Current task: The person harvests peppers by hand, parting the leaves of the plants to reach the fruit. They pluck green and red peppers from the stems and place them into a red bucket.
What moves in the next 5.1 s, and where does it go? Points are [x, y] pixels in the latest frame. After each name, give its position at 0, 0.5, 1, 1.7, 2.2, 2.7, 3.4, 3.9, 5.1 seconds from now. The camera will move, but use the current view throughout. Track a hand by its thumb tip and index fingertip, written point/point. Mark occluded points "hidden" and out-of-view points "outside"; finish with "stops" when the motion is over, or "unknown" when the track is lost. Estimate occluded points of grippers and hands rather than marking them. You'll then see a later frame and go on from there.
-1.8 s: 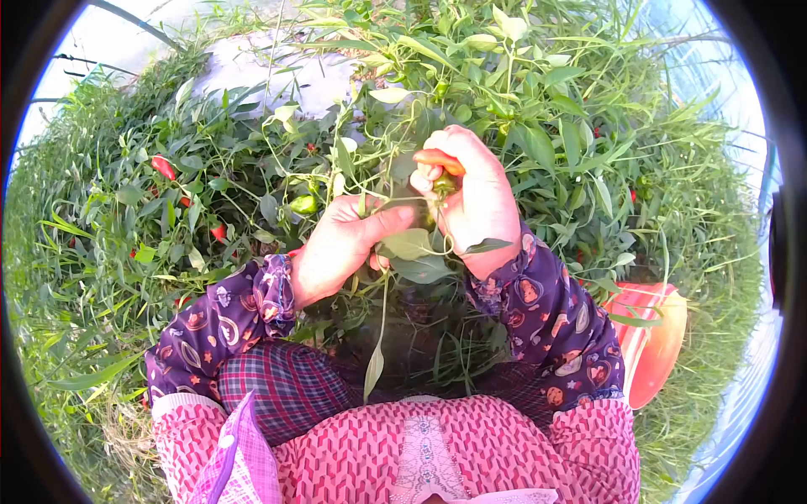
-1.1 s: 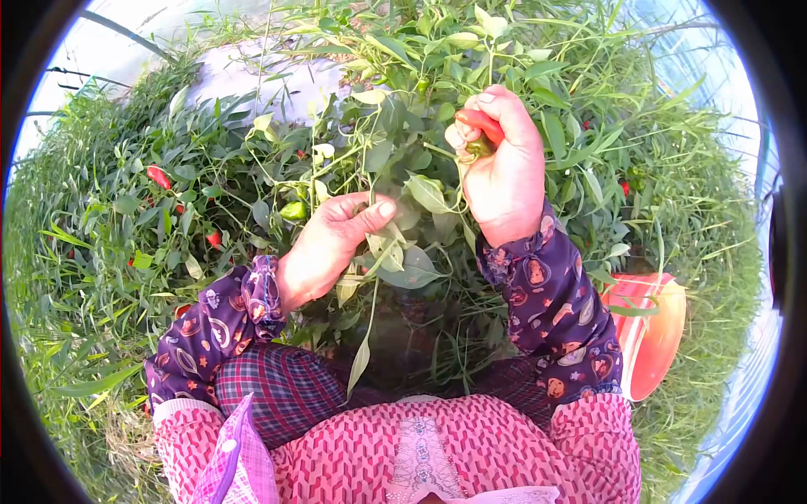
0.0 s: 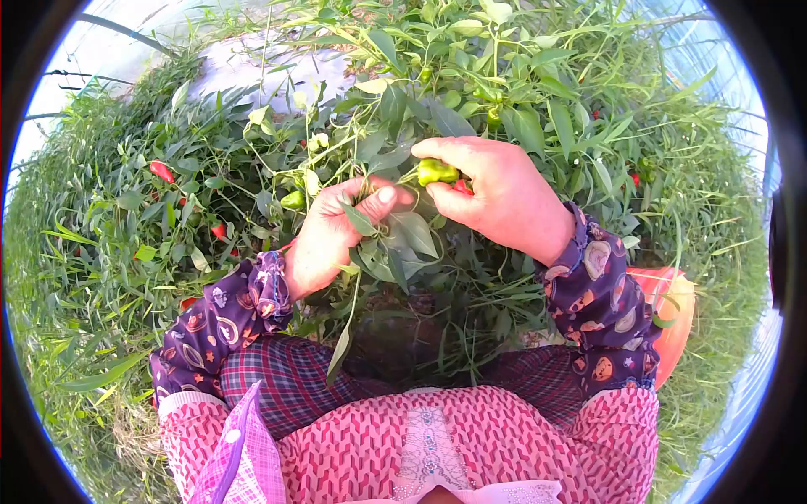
leafy pepper plant: [378, 195] [366, 195] [391, 210] [395, 227] [367, 231] [397, 231] [417, 243] [421, 248] [412, 270]
handful of red and green peppers: [448, 178] [434, 215] [699, 225] hidden hidden hidden hidden hidden hidden
stubby green pepper: [294, 200] [294, 200] [294, 200] [294, 200] [316, 192] [408, 188] [450, 277] [449, 299] [467, 238]
left hand: [394, 192]/[407, 205] [385, 199]/[392, 209] [408, 245]/[406, 246] [441, 284]/[422, 275] [436, 297]/[451, 263] [396, 263]/[386, 204] [400, 286]/[424, 273] [408, 301]/[408, 293] [396, 322]/[420, 312]
right hand: [440, 187]/[422, 150] [412, 219]/[411, 202] [702, 211]/[701, 197] [429, 206]/[420, 199] [328, 205]/[319, 181] [414, 200]/[409, 179] [450, 298]/[463, 270] [451, 316]/[462, 301] [458, 227]/[436, 220]

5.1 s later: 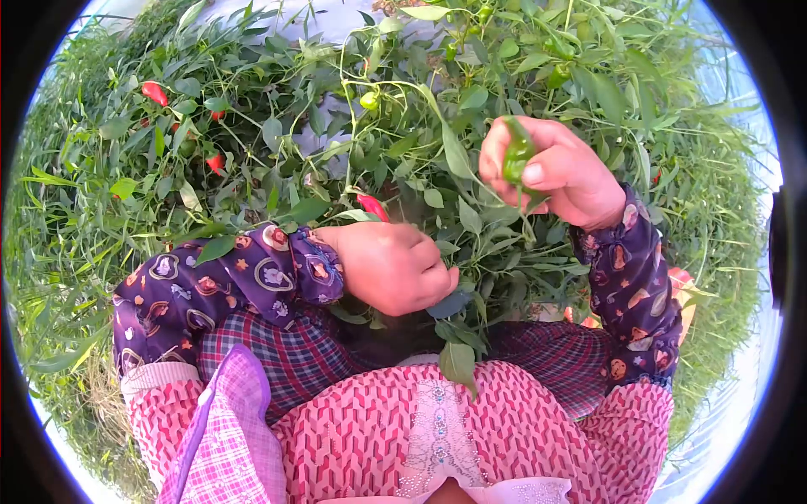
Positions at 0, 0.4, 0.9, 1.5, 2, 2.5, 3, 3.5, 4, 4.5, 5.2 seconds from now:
leafy pepper plant: [441, 220] [444, 229] [448, 232] [456, 183] [437, 164] [401, 201] [381, 201] [393, 180] [479, 163] [524, 158] [544, 135]
stubby green pepper: [532, 192] [418, 165] [423, 159] hidden hidden hidden hidden hidden hidden hidden hidden
slender green pepper: [517, 151] [389, 174] [402, 155] [639, 138] hidden hidden hidden hidden hidden hidden hidden
small red pepper: [372, 207] [372, 207] [399, 159] [627, 114] hidden hidden hidden hidden hidden hidden hidden
tapered red pepper: hidden hidden hidden hidden hidden hidden [294, 116] [307, 80] [494, 97] [535, 131] hidden
large wrinkled green pepper: hidden hidden hidden hidden hidden hidden hidden hidden [426, 53] [528, 113] [629, 138]
left hand: [416, 278]/[446, 270] [408, 285]/[434, 277] [405, 269]/[432, 263] [403, 247]/[427, 233] [432, 247]/[437, 238] [419, 308]/[453, 274] [304, 222]/[314, 214] [375, 89]/[383, 97] [485, 153]/[471, 107] [562, 150]/[552, 169] [513, 129]/[521, 102]
right hand: [524, 177]/[493, 165] [395, 189]/[387, 181] [389, 194]/[394, 181] [632, 103]/[624, 95] [702, 270]/[717, 261] [358, 196]/[339, 161] [482, 218]/[460, 199] [475, 237]/[445, 213] [563, 254]/[545, 226] [574, 129]/[566, 111] [709, 144]/[702, 124]

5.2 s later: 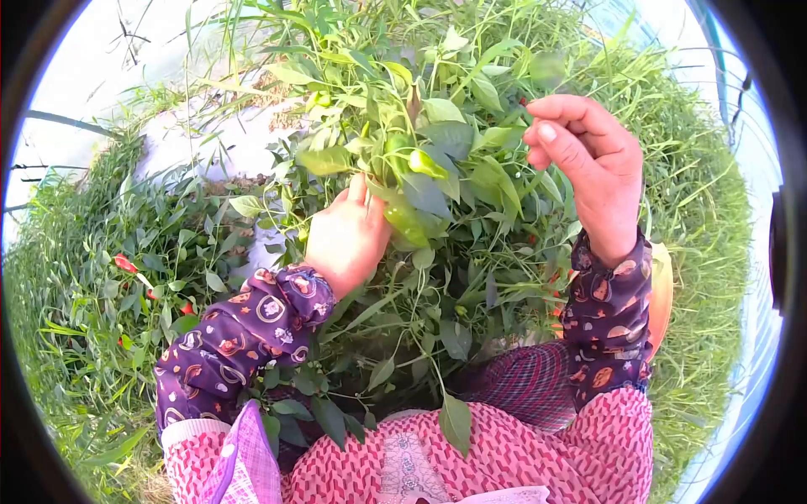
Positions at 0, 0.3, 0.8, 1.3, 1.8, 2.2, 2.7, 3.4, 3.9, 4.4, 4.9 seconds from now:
leafy pepper plant: [410, 208] [407, 205] [411, 219] [403, 219] [400, 219] [397, 211] [404, 218] [411, 226] [412, 228] [418, 222] [412, 238]
large wrinkled green pepper: [403, 217] [390, 235] [390, 235] [390, 235] [390, 235] [390, 235] [390, 235] [390, 235] [390, 235] [390, 235] [409, 239]
small green pepper: hidden [440, 150] [566, 106] [534, 130] [545, 145] [554, 135] [563, 124] hidden hidden hidden hidden
curved yellow-green pepper: [426, 164] [422, 167] [415, 171] [415, 171] [415, 171] [415, 171] [415, 171] [427, 174] [463, 178] [495, 125] hidden
pointed green pepper: hidden hidden [392, 167] [392, 167] [392, 167] [392, 167] [392, 167] [392, 167] [411, 180] [475, 107] hidden
left hand: [381, 217]/[377, 190] [388, 228]/[379, 189] [380, 222]/[375, 207] [387, 201]/[373, 198] [385, 209]/[372, 192] [375, 219]/[370, 193] [378, 221]/[372, 195] [380, 219]/[375, 196] [390, 220]/[379, 210] [390, 215]/[382, 200] [385, 210]/[378, 195]
right hand: [546, 129]/[533, 111] [447, 167]/[451, 139] [575, 104]/[548, 88] [507, 125]/[507, 128] [540, 122]/[523, 131] [544, 129]/[534, 133] [555, 91]/[532, 91] [437, 169]/[438, 159] [444, 175]/[446, 169] [490, 94]/[482, 102] [437, 216]/[395, 202]

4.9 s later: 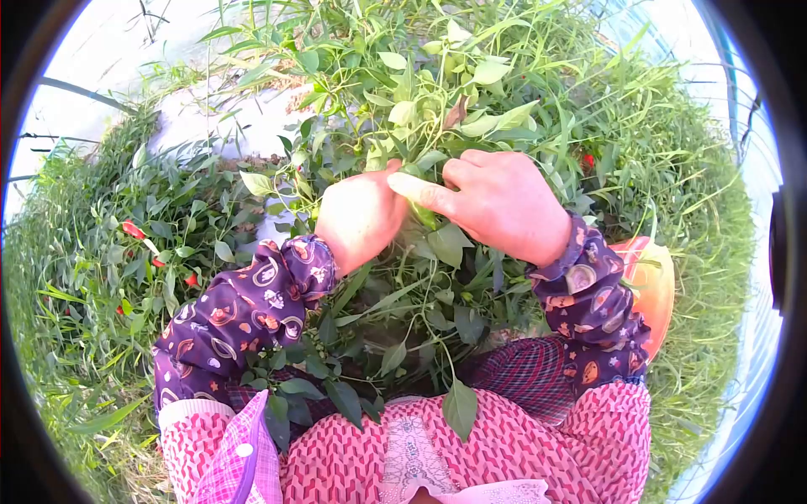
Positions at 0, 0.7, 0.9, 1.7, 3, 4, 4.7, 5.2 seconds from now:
leafy pepper plant: [422, 220] [416, 212] [417, 214] [399, 175] [402, 165] [351, 248] [354, 242] [342, 164]
tapered red pepper: hidden [381, 192] [391, 193] hidden [483, 159] hidden [378, 179] hidden
dark green pepper: hidden hidden hidden hidden hidden hidden [377, 186] [405, 87]
thin red pepper: hidden hidden hidden hidden [271, 192] [271, 192] [271, 192] [337, 165]
left hand: [398, 190]/[393, 177] [378, 134]/[412, 157] [389, 144]/[416, 157] [399, 157]/[417, 191] [460, 214]/[438, 150] [453, 321]/[450, 300] [294, 163]/[322, 178] [324, 123]/[314, 133]
right hand: [450, 197]/[411, 179] [697, 210]/[706, 204] [665, 287]/[680, 274] [406, 196]/[403, 191] [458, 164]/[459, 162] [341, 224]/[361, 229] [355, 175]/[352, 178] [399, 51]/[397, 44]

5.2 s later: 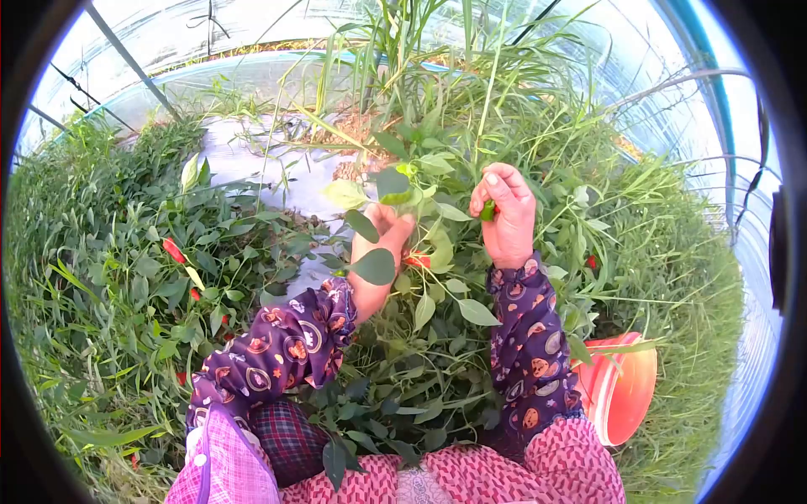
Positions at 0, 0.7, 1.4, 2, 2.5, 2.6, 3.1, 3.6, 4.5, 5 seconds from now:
leafy pepper plant: [416, 258] [448, 284] [442, 284] [417, 301] [412, 301] [416, 299] [418, 291] [425, 297] [486, 297] [488, 310]
tapered red pepper: hidden hidden hidden hidden [455, 275] [469, 279] [484, 263] [497, 248] [573, 248] hidden
dark green pepper: [487, 210] [491, 226] [494, 239] [569, 223] hidden hidden hidden [488, 243] [532, 242] [557, 242]
thin red pepper: [417, 261] [430, 284] [416, 301] [407, 269] [417, 264] [431, 267] [468, 245] [481, 240] [524, 222] [550, 210]
left hand: [406, 219]/[396, 225] [436, 233]/[432, 228] [426, 236]/[436, 238] [397, 226]/[406, 223] [391, 225]/[413, 228] [395, 217]/[405, 221] [406, 217]/[407, 223] [419, 225]/[424, 230] [548, 277]/[501, 171] [518, 278]/[507, 280]
right hand: [489, 180]/[486, 171] [484, 216]/[478, 208] [487, 199]/[473, 199] [595, 185]/[570, 181] [419, 278]/[418, 258] [438, 277]/[434, 256] [452, 254]/[446, 237] [466, 244]/[463, 229] [542, 212]/[544, 198] [561, 194]/[546, 190]

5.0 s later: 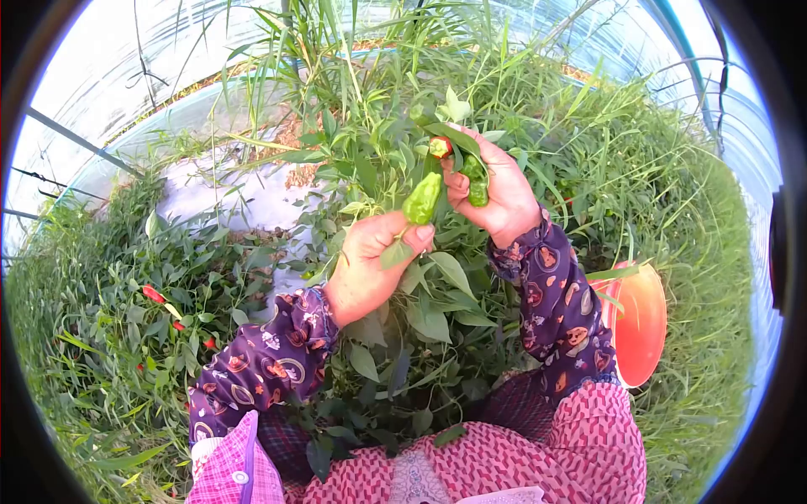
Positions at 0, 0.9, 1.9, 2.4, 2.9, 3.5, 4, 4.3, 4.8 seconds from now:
leafy pepper plant: [410, 271] [410, 268] [420, 282] [387, 273] [367, 279] [306, 319] [373, 334] [371, 342] [361, 306]
thin red pepper: [440, 147] [451, 226] hidden hidden hidden hidden hidden hidden hidden
glossy green pepper: hidden hidden hidden hidden hidden hidden [318, 354] [318, 354] [343, 348]
left hand: [430, 230]/[426, 235] [413, 240]/[400, 237] [416, 277]/[410, 269] [375, 242]/[370, 233] [300, 263]/[268, 190] [315, 384]/[333, 355] [263, 364]/[269, 362] [309, 368]/[314, 367] [344, 365]/[345, 363]
right hand: [462, 129]/[445, 130] [438, 191]/[425, 190] [580, 215]/[580, 205] [459, 266]/[458, 248] [489, 231]/[478, 223] [288, 397]/[285, 394] [403, 372]/[397, 367] [404, 374]/[393, 369] [340, 329]/[340, 337]

